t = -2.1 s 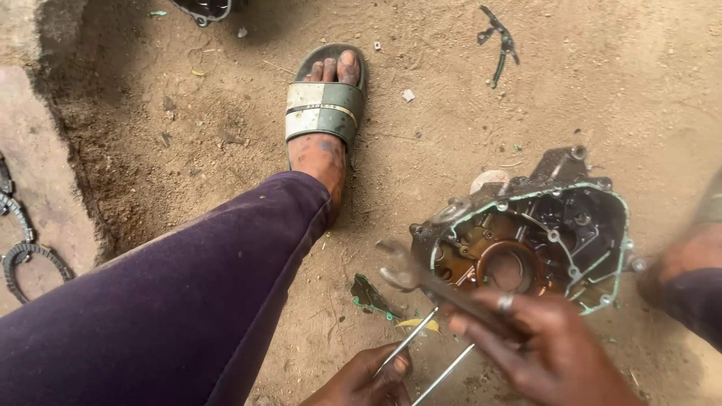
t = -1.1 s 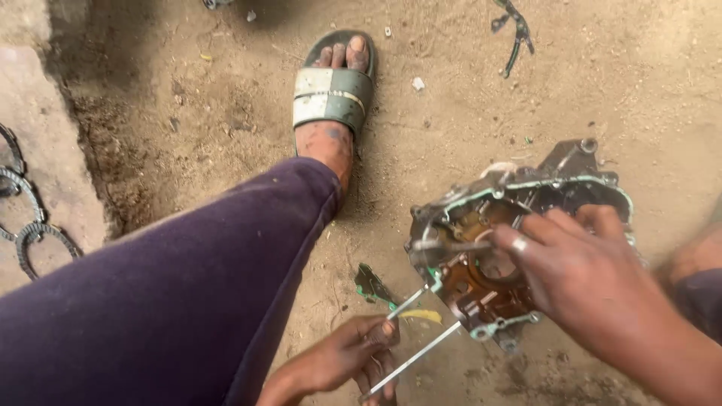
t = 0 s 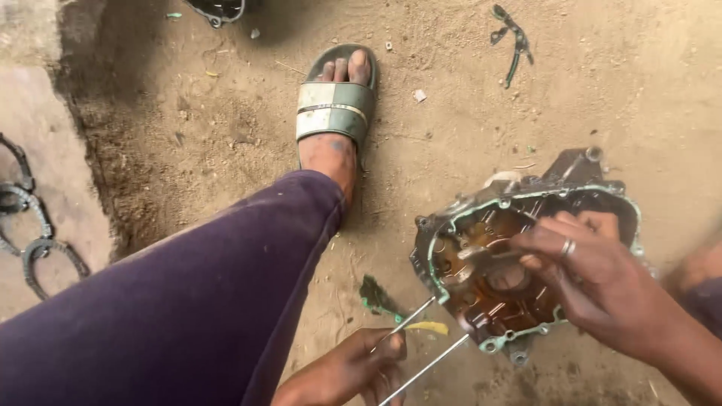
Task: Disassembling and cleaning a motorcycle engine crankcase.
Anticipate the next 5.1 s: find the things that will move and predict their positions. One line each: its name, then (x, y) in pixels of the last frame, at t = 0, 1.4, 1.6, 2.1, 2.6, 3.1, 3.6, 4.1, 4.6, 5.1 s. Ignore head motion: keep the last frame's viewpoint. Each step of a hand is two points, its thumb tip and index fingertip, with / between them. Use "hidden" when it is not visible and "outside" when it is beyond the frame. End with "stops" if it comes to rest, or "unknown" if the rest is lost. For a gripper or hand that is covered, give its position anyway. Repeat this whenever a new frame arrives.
crankcase half with two long studs: (525, 257) (518, 251) (518, 251) (521, 248) (524, 244) (519, 240) stops
open-ended steel wrench: (528, 250) (502, 244) (544, 242) (461, 334) (447, 303) (467, 322) (489, 286) (504, 283) (512, 284) (487, 317)
left hand: (393, 332)/(401, 344) (397, 332)/(401, 358) (398, 331)/(402, 358) (397, 335)/(405, 363) (397, 334)/(399, 363) (395, 345)/(406, 359) (395, 333)/(394, 363) (397, 336)/(396, 362) (399, 336)/(404, 356) (395, 331)/(398, 361)
right hand: (527, 253)/(505, 243) (514, 258)/(502, 241) (502, 275)/(508, 261) (433, 316)/(441, 298) (444, 296)/(441, 274) (463, 356)/(471, 317) (525, 303)/(497, 274) (536, 319)/(502, 274) (506, 303)/(500, 267) (461, 340)/(467, 306)

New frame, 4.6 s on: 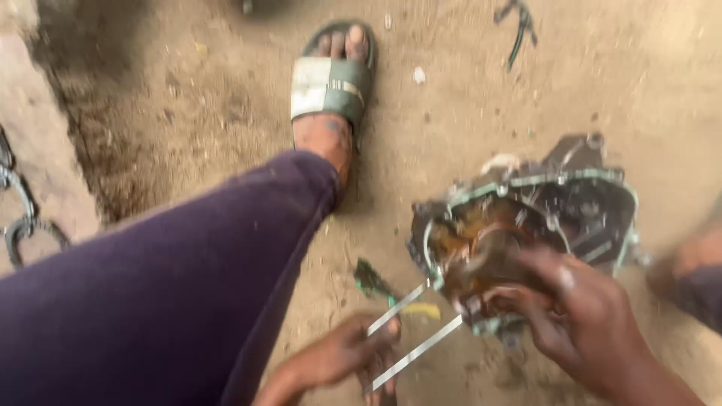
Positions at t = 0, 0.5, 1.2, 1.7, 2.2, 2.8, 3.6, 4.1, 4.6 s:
crankcase half with two long studs: (521, 235) (518, 234) (516, 239) (517, 239) (517, 248) (509, 244) (514, 245) (516, 246) (487, 249)
open-ended steel wrench: (513, 273) (486, 307) (493, 289) (532, 312) (581, 359) (608, 359) hidden hidden (628, 344)
left hand: (395, 326)/(400, 346) (392, 321)/(394, 351) (391, 325)/(389, 356) (394, 330)/(389, 363) (405, 354)/(404, 362) (402, 347)/(391, 375) unknown
right hand: (506, 292)/(501, 256) (459, 330)/(465, 296) (513, 295)/(503, 278) (540, 340)/(545, 326) (587, 367)/(578, 352) (591, 363)/(578, 360) (557, 382)/(556, 362) unknown

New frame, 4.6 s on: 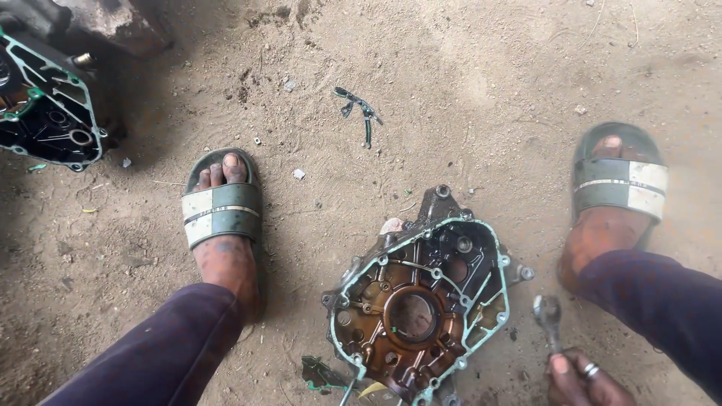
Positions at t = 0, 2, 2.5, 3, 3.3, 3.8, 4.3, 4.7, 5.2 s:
crankcase half with two long studs: (423, 299) hidden (402, 309) (409, 305) (403, 308) (401, 307) (404, 303) (416, 309) (404, 302)
open-ended steel wrench: (555, 347) (556, 356) (530, 390) (552, 365) (528, 367) (507, 340) (515, 378) (515, 363) (498, 363)
right hand: (554, 356)/(550, 374) (550, 390)/(536, 349) (539, 399)/(547, 386) (546, 381)/(548, 353) (523, 369)/(525, 344) (527, 364)/(524, 347) (521, 383)/(521, 351) (525, 379)/(527, 357) (517, 385)/(516, 359)

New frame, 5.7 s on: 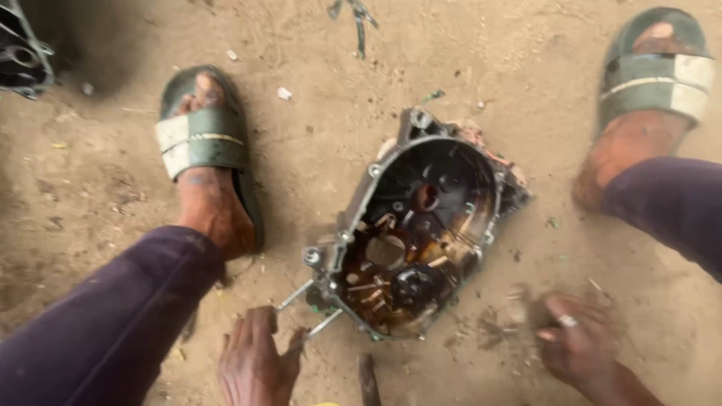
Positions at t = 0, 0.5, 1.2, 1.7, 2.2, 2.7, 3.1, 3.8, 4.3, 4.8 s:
open-ended steel wrench: (541, 321) (533, 274) (518, 257) (545, 319) (529, 302) (550, 324) (502, 352) (564, 376) (524, 357) (519, 321)
left hand: (300, 334)/(270, 322) (296, 333)/(268, 319) (298, 334)/(268, 316) (304, 338)/(273, 320) (289, 331)/(269, 323) stops
right hand: (540, 319)/(539, 302) (541, 294)/(532, 294) (533, 259)/(510, 248) (526, 313)/(529, 296) (539, 317)/(523, 315) (552, 329)/(537, 326) (514, 354)/(506, 341) (541, 352)/(544, 321) (518, 356)/(525, 325) (526, 322)/(531, 299)

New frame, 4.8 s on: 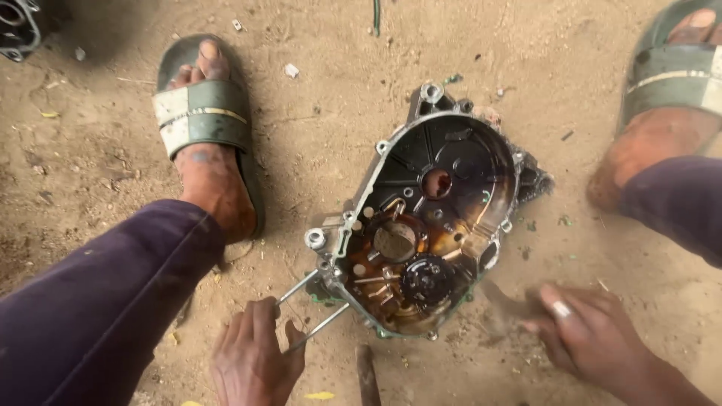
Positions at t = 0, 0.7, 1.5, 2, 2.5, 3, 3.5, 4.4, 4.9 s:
crankcase half with two long studs: (423, 220) (420, 214) (429, 213) (419, 209) (426, 215) (424, 210) (433, 218) (432, 220) (437, 211)
open-ended steel wrench: (528, 314) (517, 324) (524, 337) (539, 338) (515, 317) (522, 394) (531, 348) (519, 315) (534, 370)
left hand: (284, 320)/(271, 310) (287, 318)/(271, 307) (288, 329)/(280, 311) (275, 333)/(270, 310) (278, 329)/(271, 308) (284, 333)/(278, 309) (286, 340)/(281, 316) (290, 338)/(283, 325) (286, 338)/(282, 312)
right hand: (535, 315)/(542, 292) (523, 345)/(532, 323) (532, 350)/(529, 338) (539, 346)/(549, 334) (524, 341)/(525, 315) (511, 353)/(518, 331) (538, 354)/(543, 337) (527, 355)/(533, 330) (524, 373)/(539, 349)

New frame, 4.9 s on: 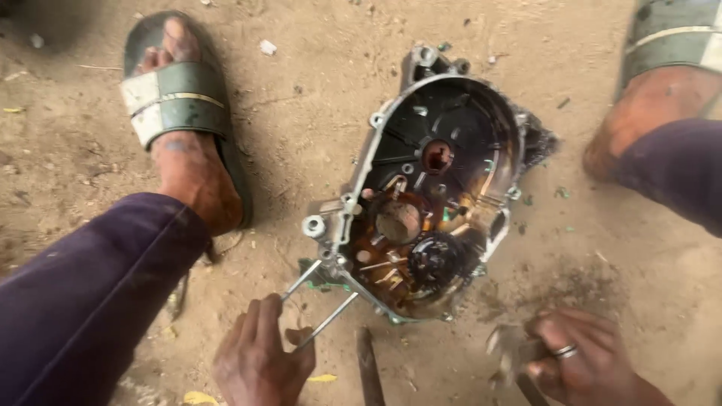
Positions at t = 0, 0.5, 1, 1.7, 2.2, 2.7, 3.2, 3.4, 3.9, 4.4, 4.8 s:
open-ended steel wrench: (530, 351) (545, 345) (535, 354) (564, 293) (586, 262) (556, 297) (552, 275) (502, 321) (526, 274) (514, 276) (552, 279)
right hand: (520, 354)/(534, 330) (539, 345)/(558, 314) (529, 331)/(515, 298) (551, 294)/(545, 293) (521, 274)/(527, 281) (537, 297)/(521, 303) (545, 289)/(529, 294) (518, 324)/(505, 313) (527, 292)/(526, 274) (532, 291)/(534, 274) (547, 289)/(548, 275)

